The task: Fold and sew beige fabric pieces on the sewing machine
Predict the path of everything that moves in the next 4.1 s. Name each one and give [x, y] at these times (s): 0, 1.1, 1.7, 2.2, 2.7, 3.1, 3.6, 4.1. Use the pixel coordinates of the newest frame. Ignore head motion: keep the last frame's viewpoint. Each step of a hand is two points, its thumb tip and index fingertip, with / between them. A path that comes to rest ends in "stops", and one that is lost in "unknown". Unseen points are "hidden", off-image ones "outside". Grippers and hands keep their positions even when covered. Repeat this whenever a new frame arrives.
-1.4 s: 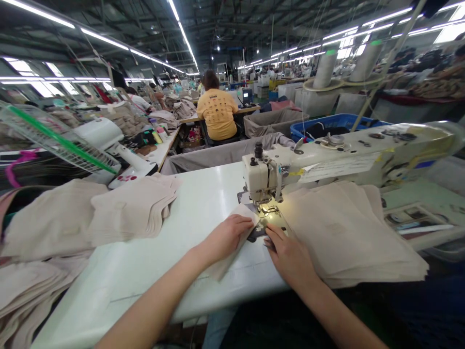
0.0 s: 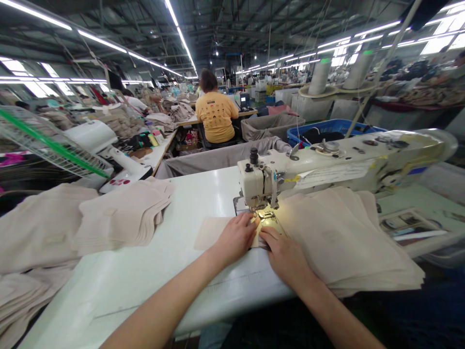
beige fabric piece: [219, 231] [223, 218] [221, 209] [221, 208] [219, 210] [220, 207] [213, 222] [257, 272]
left hand: [256, 232]/[261, 223] [256, 235]/[255, 240] [252, 226]/[258, 220] [250, 226]/[256, 219] [250, 225]/[256, 216] [250, 224]/[255, 217] [247, 222]/[250, 217] [256, 234]/[258, 229]
right hand: [272, 244]/[257, 238] [267, 235]/[257, 234] [269, 241]/[258, 231] [269, 241]/[257, 231] [266, 240]/[257, 232] [268, 239]/[257, 231] [267, 239]/[257, 232] [270, 247]/[259, 241]

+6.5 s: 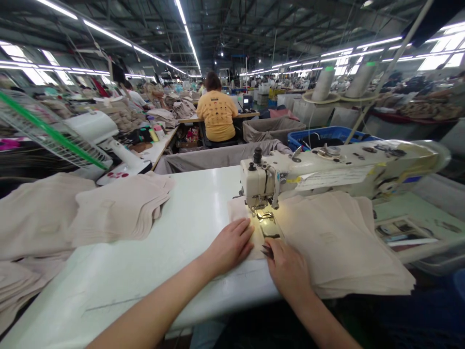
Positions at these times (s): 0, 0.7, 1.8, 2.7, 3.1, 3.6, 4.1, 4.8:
beige fabric piece: [253, 227] [222, 164] hidden hidden hidden hidden hidden hidden
beige fabric piece: [335, 239] [327, 232] [310, 256] [239, 242] [238, 244] [238, 248] stops
small thread snips: [268, 252] [287, 259] [288, 311] [280, 253] stops
left hand: [251, 244]/[255, 230] [226, 223]/[233, 209] [282, 286]/[298, 284] [214, 242]/[217, 243] [207, 242]/[202, 226] [202, 245]/[200, 229] [203, 248]/[212, 243] [202, 246]/[211, 243]
right hand: [271, 251]/[264, 243] [290, 256]/[275, 246] [281, 295]/[271, 291] [263, 245]/[274, 244] [261, 248]/[261, 246] stops

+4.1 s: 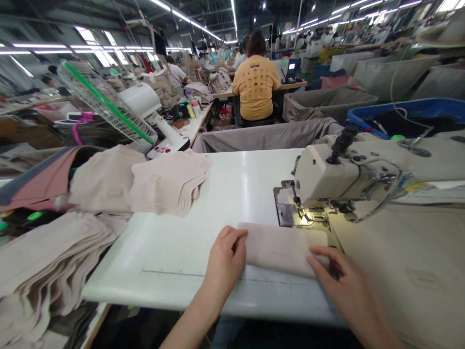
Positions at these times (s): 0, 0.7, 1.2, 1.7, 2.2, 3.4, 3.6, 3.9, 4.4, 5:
beige fabric piece: [282, 249] [281, 248] [279, 246] [276, 244] [277, 244] [289, 221] [289, 217] [287, 213] [285, 211] [286, 198]
small thread snips: [334, 269] [333, 267] [333, 263] [331, 258] [331, 257] [308, 258] [308, 255] [307, 251] [305, 248] [307, 251]
left hand: [241, 237]/[250, 234] [239, 235]/[249, 233] [241, 234]/[248, 233] [246, 231]/[249, 234] [246, 231]/[248, 234] [292, 207]/[288, 193] [292, 205]/[291, 192] [291, 202]/[292, 193] [289, 200]/[294, 190] [303, 243]/[305, 243]
right hand: [311, 257]/[310, 253] [310, 256]/[309, 253] [311, 254]/[308, 252] [317, 248]/[311, 254] [316, 247]/[311, 254] [307, 255]/[302, 247] [306, 252]/[301, 244] [305, 249]/[301, 241] [304, 245]/[301, 240] [310, 248]/[299, 232]

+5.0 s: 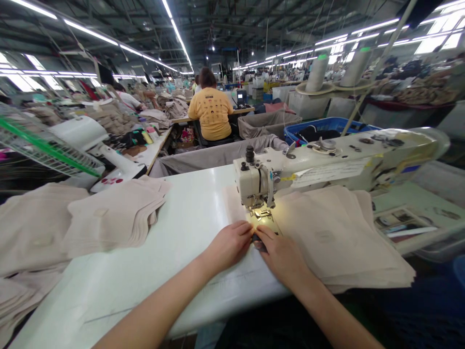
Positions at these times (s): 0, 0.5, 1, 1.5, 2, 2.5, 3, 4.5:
beige fabric piece: [237, 206] [232, 193] [231, 194] [208, 213] [209, 243] [210, 240] [218, 234] [220, 258]
left hand: [253, 240]/[256, 240] [249, 222]/[254, 221] [246, 222]/[252, 217] [242, 222]/[246, 221] [249, 233]/[255, 225] [249, 232]/[254, 222] [253, 246]/[258, 241] [237, 229]/[244, 227]

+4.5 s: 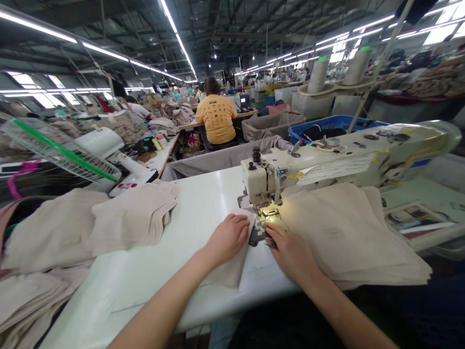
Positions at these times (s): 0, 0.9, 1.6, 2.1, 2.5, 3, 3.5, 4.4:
beige fabric piece: [231, 254] [226, 235] [227, 231] [231, 227] [227, 211] [225, 207] [267, 261] [261, 236]
small thread snips: [270, 241] hidden hidden hidden hidden hidden [272, 250] [272, 232]
left hand: [246, 227]/[253, 224] [265, 238]/[267, 226] [263, 230]/[263, 221] [263, 245]/[266, 242] [259, 223]/[260, 226] [257, 219]/[259, 213] [262, 246]/[265, 241] [255, 224]/[259, 218]
right hand: [271, 240]/[263, 232] [282, 248]/[264, 242] [278, 239]/[263, 234] [280, 245]/[265, 237] [270, 226]/[260, 223] [276, 241]/[262, 229] [280, 250]/[266, 241] [277, 235]/[269, 231]

